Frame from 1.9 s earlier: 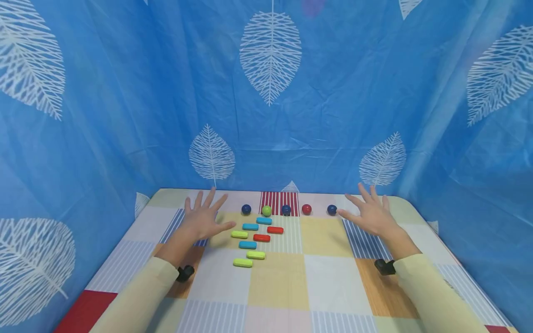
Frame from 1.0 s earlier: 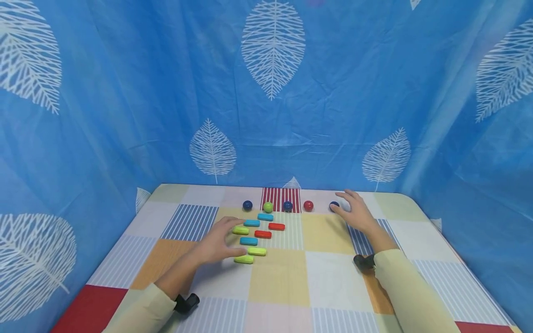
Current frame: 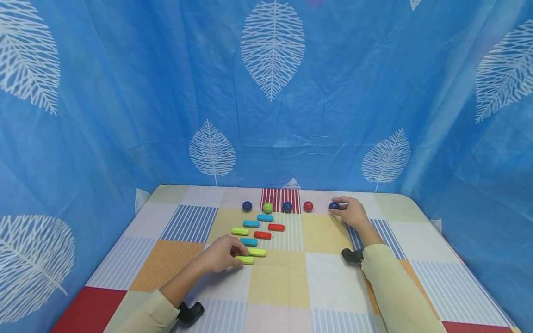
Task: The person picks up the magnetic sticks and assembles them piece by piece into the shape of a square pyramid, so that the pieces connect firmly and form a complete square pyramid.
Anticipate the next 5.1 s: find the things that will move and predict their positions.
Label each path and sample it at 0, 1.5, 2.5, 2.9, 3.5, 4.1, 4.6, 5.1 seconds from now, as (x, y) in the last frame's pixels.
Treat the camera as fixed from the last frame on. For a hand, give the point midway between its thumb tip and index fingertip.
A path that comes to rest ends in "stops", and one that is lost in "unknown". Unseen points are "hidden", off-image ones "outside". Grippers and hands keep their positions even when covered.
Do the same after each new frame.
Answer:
dark blue magnetic ball: (334, 206) (327, 221) (314, 255) (312, 261) (317, 257) (324, 251) stops
yellow-green magnetic stick: (244, 260) (269, 246) (291, 257) (296, 259) (301, 257) (308, 250) stops
left hand: (248, 263) (272, 249) (295, 261) (298, 261) (301, 241) (296, 206) (295, 208) (296, 213)
right hand: (334, 206) (328, 221) (314, 258) (314, 263) (317, 260) (324, 253) stops

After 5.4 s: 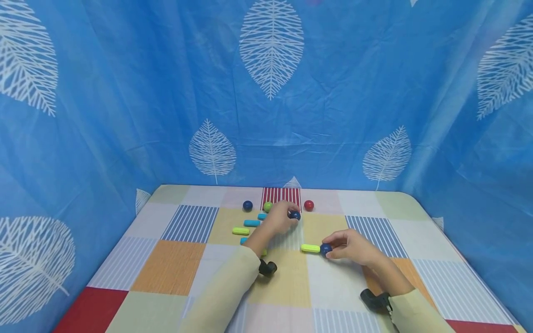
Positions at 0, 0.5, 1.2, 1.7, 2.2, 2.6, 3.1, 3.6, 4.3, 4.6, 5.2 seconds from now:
dark blue magnetic ball: (326, 250) (326, 249) (326, 249) (324, 250) (324, 253) (325, 255) (325, 258) (329, 258) (322, 260) stops
dark blue magnetic ball: (295, 216) (296, 233) (291, 247) (293, 247) (293, 247) (293, 247) (296, 245) (306, 236) (315, 232) stops
yellow-green magnetic stick: (264, 253) (264, 253) hidden hidden hidden (259, 255) (260, 255) (264, 254) (280, 243) (284, 240) (294, 234)
left hand: (301, 216) (301, 234) (296, 249) (296, 249) (276, 249) (264, 257) (264, 259) (270, 259) (286, 247) (291, 243) (301, 236)
right hand: (326, 251) (326, 251) (326, 250) (324, 250) (315, 248) (310, 252) (308, 252) (312, 246) (316, 246) stops

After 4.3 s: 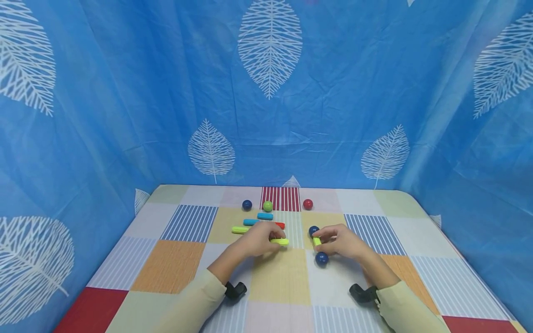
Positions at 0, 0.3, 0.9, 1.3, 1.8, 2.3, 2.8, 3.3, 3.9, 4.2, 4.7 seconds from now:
yellow-green magnetic stick: (280, 241) (284, 239) (294, 233) (301, 231) stops
red magnetic ball: (308, 204) (308, 204) (308, 204) (308, 204) (308, 204) (308, 204) (308, 204) (309, 208) (307, 211) (305, 212) (297, 217)
left hand: (286, 246) (290, 242) (300, 235) (305, 232) (307, 232) (308, 222) (311, 203) (315, 211) (314, 212) (312, 212) (303, 218)

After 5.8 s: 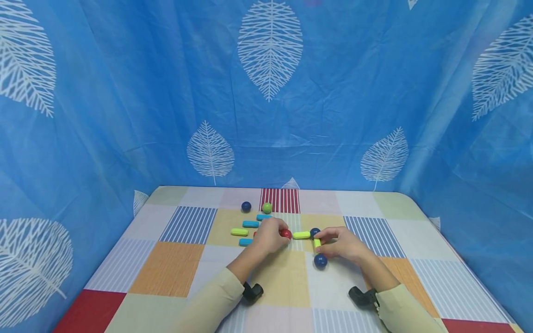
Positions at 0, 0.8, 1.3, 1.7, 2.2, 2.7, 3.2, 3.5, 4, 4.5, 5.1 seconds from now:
dark blue magnetic ball: (321, 261) (322, 262) (322, 262) (322, 262) (304, 273) (286, 266) stops
yellow-green magnetic stick: (317, 245) (319, 246) (320, 245) (320, 247) (314, 262) (302, 266) stops
dark blue magnetic ball: (315, 233) (317, 234) (317, 234) (317, 234) (324, 252) (318, 266) stops
yellow-green magnetic stick: (301, 235) (303, 235) (304, 235) (304, 235) (312, 243) (314, 250) stops
red magnetic ball: (286, 235) (288, 235) (290, 233) (290, 234) (300, 234) (311, 238) stops
left hand: (291, 237) (293, 236) (295, 236) (291, 238) (304, 271) (293, 270) (290, 269) (289, 268) (264, 244) (251, 242) (254, 246)
right hand: (317, 246) (318, 248) (320, 247) (320, 234) (324, 252) (320, 267) (318, 268) (318, 268) (318, 247) (314, 238) (312, 238)

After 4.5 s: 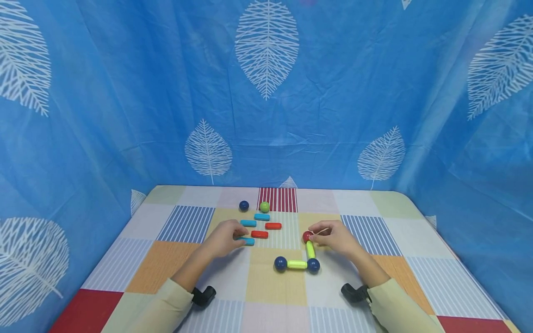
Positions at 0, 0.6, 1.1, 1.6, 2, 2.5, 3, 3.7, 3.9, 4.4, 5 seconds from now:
light blue magnetic stick: (247, 241) (247, 242) (249, 243) (263, 239) (275, 235) (290, 236) stops
left hand: (249, 240) (252, 245) (253, 245) (268, 242) (280, 238) (294, 239) (298, 239) (278, 209) (270, 203) stops

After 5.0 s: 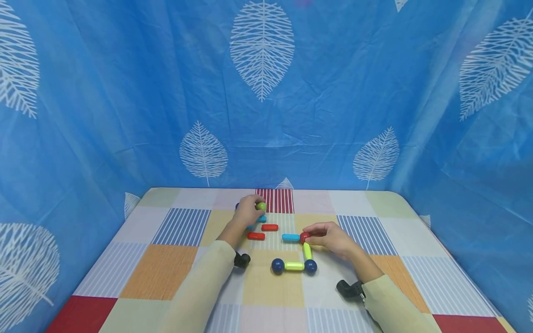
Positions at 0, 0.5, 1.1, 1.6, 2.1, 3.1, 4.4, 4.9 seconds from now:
lime green magnetic ball: (261, 206) (269, 214) (273, 233) (274, 235) stops
red magnetic stick: (256, 236) (256, 236) hidden hidden hidden (257, 236) (267, 246) (271, 250)
left hand: (266, 207) (274, 216) (279, 235) (279, 237) (279, 237) (264, 238) (272, 246) (278, 249)

